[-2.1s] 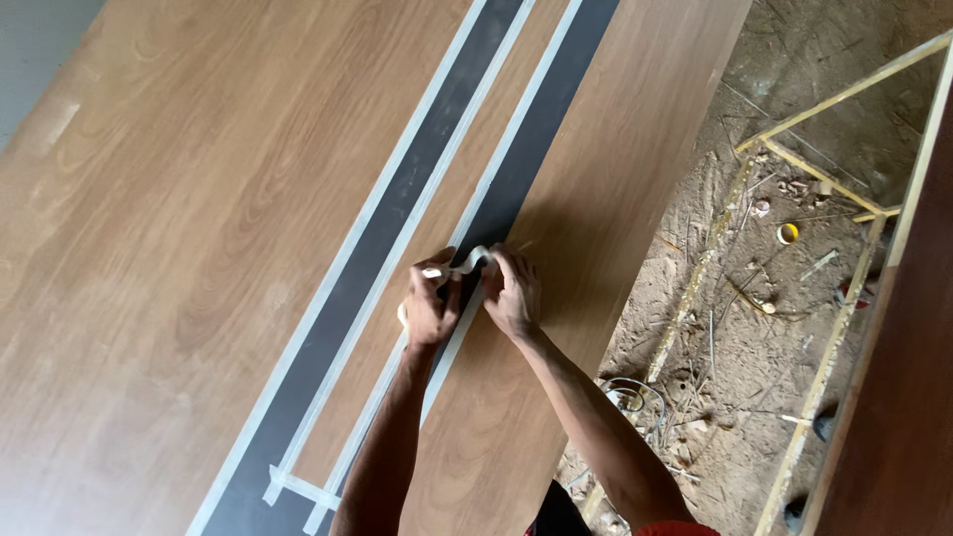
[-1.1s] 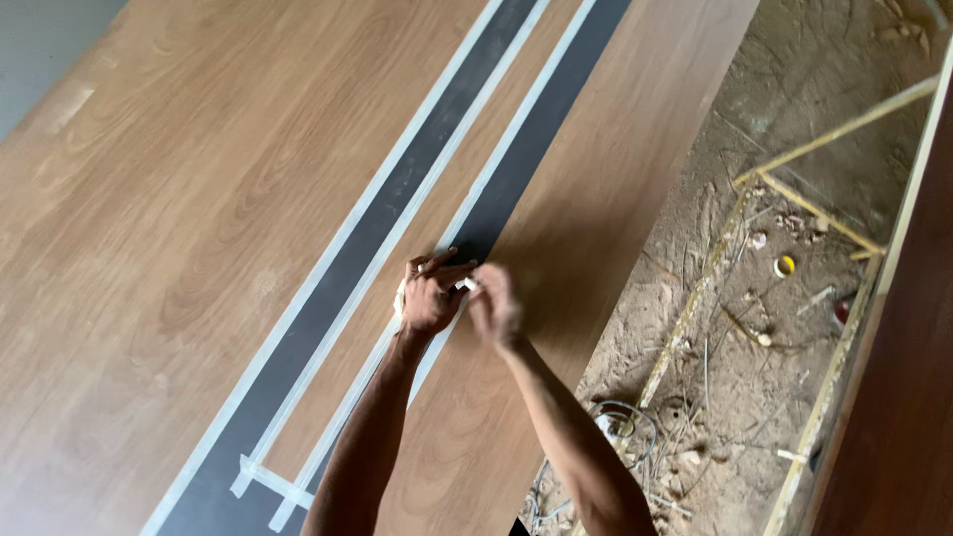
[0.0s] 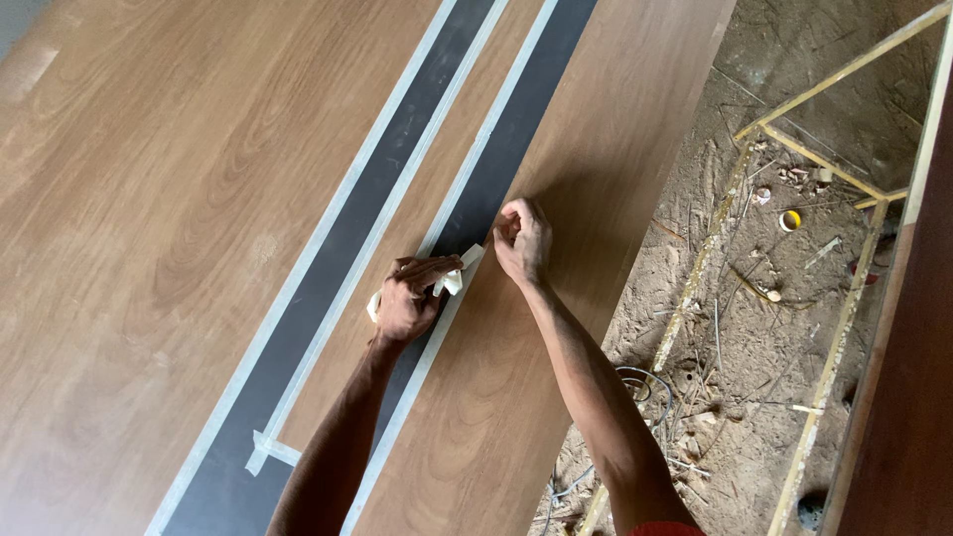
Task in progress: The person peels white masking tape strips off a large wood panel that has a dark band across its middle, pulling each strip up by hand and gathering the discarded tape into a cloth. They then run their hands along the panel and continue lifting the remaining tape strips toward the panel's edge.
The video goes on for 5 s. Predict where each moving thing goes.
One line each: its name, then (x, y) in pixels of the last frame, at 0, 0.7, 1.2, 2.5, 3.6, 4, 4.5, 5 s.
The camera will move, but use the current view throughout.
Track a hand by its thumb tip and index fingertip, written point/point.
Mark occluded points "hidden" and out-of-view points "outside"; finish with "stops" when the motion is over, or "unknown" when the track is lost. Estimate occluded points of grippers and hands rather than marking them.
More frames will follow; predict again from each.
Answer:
crumpled wad of white masking tape: (448, 281) (453, 269) (455, 274) (455, 266) (445, 271) (383, 293) (456, 259) (436, 252)
white masking tape strip: (417, 380) (427, 367) (415, 386) (421, 388) (417, 390) (410, 388) (399, 414) (402, 415)
left hand: (433, 288)/(458, 266) (448, 280)/(457, 254) (449, 285)/(460, 257) (450, 278)/(463, 251) (448, 278)/(447, 255) (455, 284)/(470, 257) (461, 265)/(452, 254) (437, 252)/(437, 277)
right hand: (499, 228)/(504, 217) (488, 268)/(488, 246) (482, 275)/(491, 247) (503, 262)/(500, 255) (483, 267)/(481, 267) (461, 290)/(463, 283) (509, 250)/(501, 263) (448, 304)/(457, 291)

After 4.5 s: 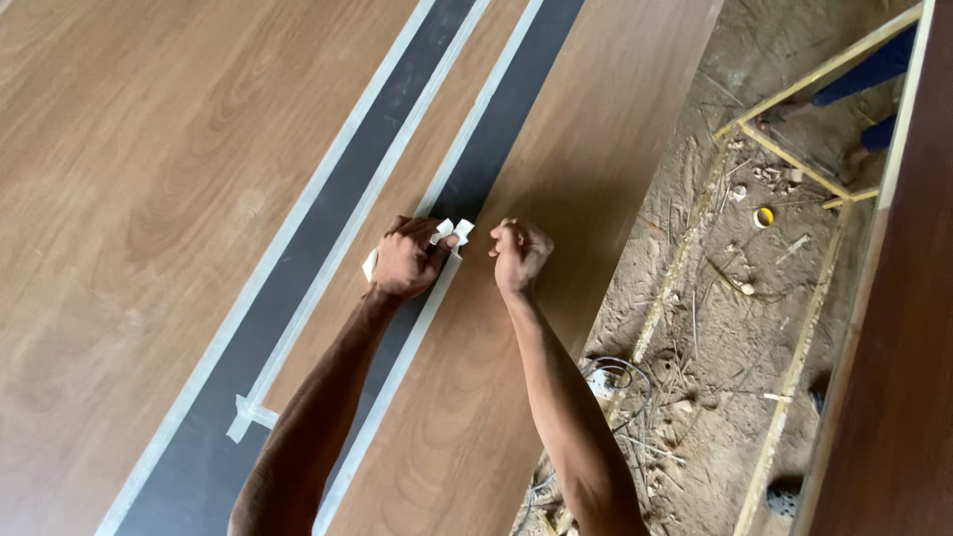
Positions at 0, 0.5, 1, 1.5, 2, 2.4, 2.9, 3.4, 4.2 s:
crumpled wad of white masking tape: (448, 232) (428, 223) (441, 238) (421, 317) (414, 334) (405, 320) (411, 359) (405, 361) (411, 368)
white masking tape strip: (387, 392) (390, 392) (415, 351) (352, 482) (339, 500) (356, 468) (346, 512) (342, 512) outside
left hand: (453, 238)/(443, 228) (430, 222)/(429, 250) (464, 235)/(434, 259) (416, 334)/(427, 308) (407, 341)/(421, 320) (400, 337)/(406, 326) (405, 371)/(406, 362) (405, 381)/(399, 325) (406, 394)/(403, 391)
right hand: (502, 225)/(493, 239) (439, 279)/(449, 265) (441, 300)/(432, 292) (439, 332)/(434, 324) (414, 370)/(418, 353) (422, 342)/(434, 314) (421, 355)/(420, 339) (417, 387)/(413, 371) (415, 389)/(430, 351)

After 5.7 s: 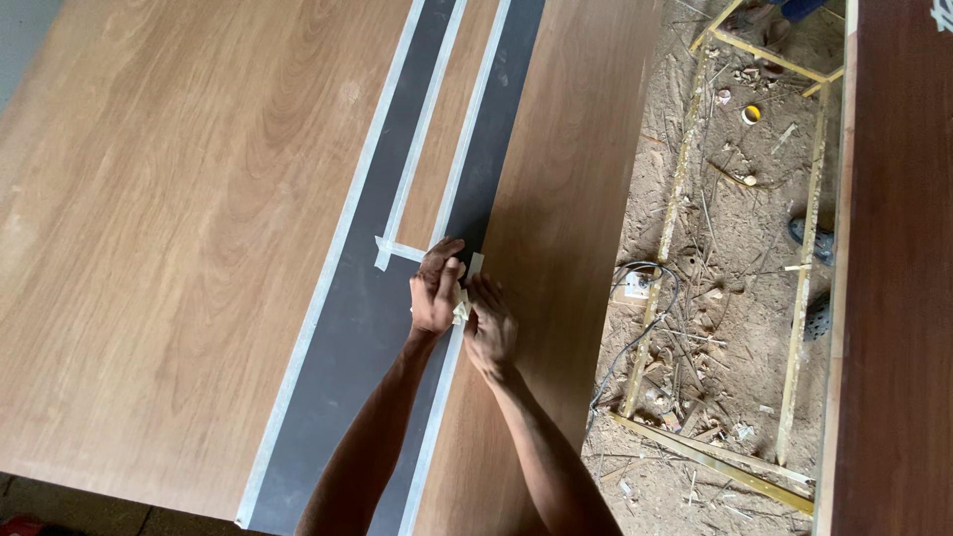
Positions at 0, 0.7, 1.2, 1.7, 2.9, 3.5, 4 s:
crumpled wad of white masking tape: (460, 307) (463, 317) (459, 363) (467, 380) (427, 465) (424, 502) (411, 449)
white masking tape strip: (435, 417) (427, 420) (432, 446) (439, 447) (442, 391) (447, 428) (439, 448)
left hand: (452, 264)/(458, 245) (471, 282)/(479, 242) (470, 328)/(477, 288) (483, 349)/(471, 339) (444, 405)/(439, 407) (455, 447)/(444, 446) (445, 421)/(445, 363)
right hand: (477, 303)/(468, 279) (460, 337)/(460, 335) (462, 364)/(461, 355) (460, 396)/(463, 376) (438, 359)/(445, 326) (453, 404)/(454, 371) (456, 434)/(454, 395)

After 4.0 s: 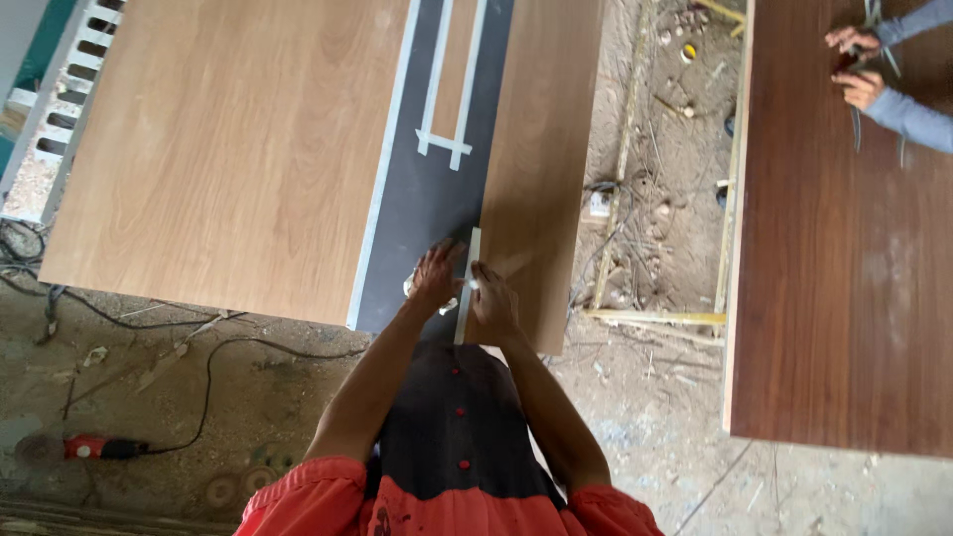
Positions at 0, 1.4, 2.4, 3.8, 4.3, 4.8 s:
crumpled wad of white masking tape: (444, 302) (460, 311) (411, 325) (328, 309) (325, 310) (410, 288)
white masking tape strip: (466, 295) (469, 297) (466, 288) (466, 320) (466, 320) (463, 307)
left hand: (466, 281)/(464, 239) (465, 304)/(472, 278) (411, 312)/(405, 283) (370, 298)/(312, 260) (366, 296)/(328, 281) (415, 267)/(417, 257)
right hand: (476, 287)/(473, 259) (459, 268)/(462, 242) (472, 229)/(469, 216) (479, 255)/(480, 240) (475, 250)/(481, 243) (468, 270)/(468, 261)

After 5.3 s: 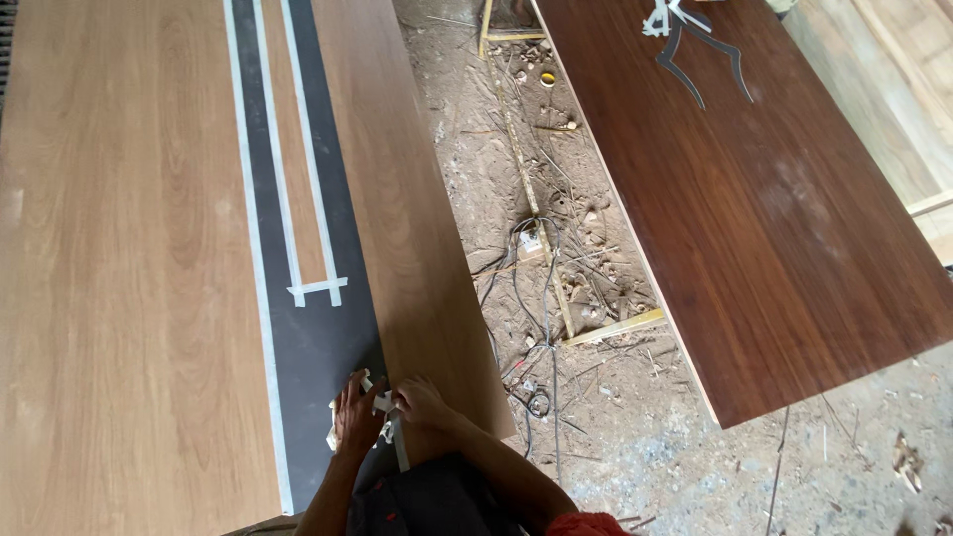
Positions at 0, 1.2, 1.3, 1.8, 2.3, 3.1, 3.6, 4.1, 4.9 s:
crumpled wad of white masking tape: (378, 411) (392, 432) (391, 435) (397, 456) (405, 471) (418, 506) (414, 522) outside outside
white masking tape strip: (399, 439) (382, 398) (384, 400) (389, 419) (395, 435) (406, 451) (401, 464) hidden hidden
left hand: (384, 406)/(383, 375) (394, 422)/(400, 400) (397, 420)/(399, 407) (402, 444)/(404, 424) (409, 464)/(408, 439) (421, 498)/(417, 474) (419, 526)/(410, 500) outside outside
right hand: (389, 399)/(391, 398) (397, 413)/(382, 394) (397, 414)/(383, 399) (402, 428)/(391, 416) (412, 449)/(399, 431) (424, 484)/(411, 466) (421, 506)/(406, 488) outside outside

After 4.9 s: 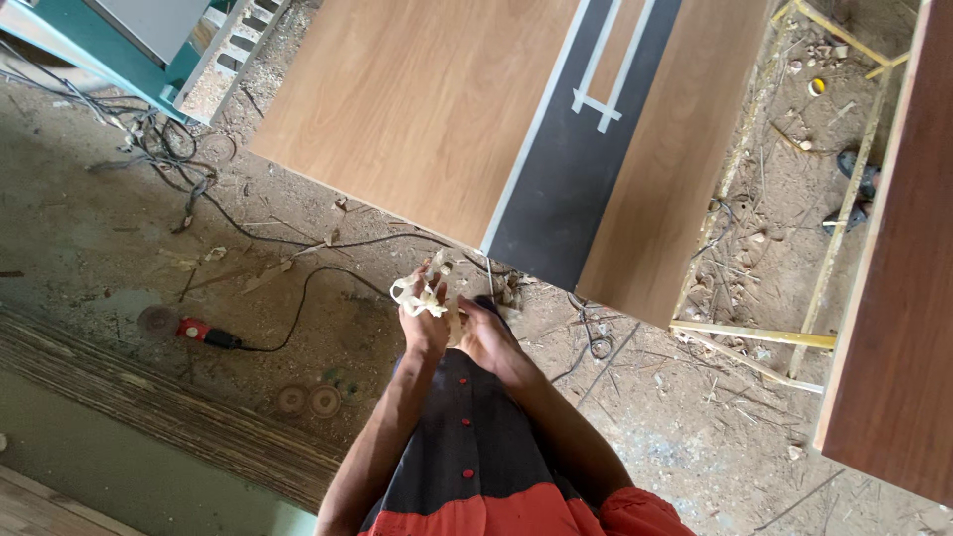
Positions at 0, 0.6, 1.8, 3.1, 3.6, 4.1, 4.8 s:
crumpled wad of white masking tape: (424, 295) (455, 224) (437, 242) (416, 217) (414, 219) (456, 272) (484, 264)
left hand: (418, 278)/(427, 269) (461, 208)/(462, 204) (434, 268)/(449, 241) (415, 231)/(427, 188) (412, 232)/(424, 198) (446, 270)/(469, 243) (474, 275)/(498, 252)
right hand: (462, 299)/(445, 303) (461, 244)/(461, 233) (448, 246)/(456, 235) (476, 284)/(489, 278) (482, 277)/(477, 278) (481, 277)/(477, 279) (502, 245)/(500, 250)

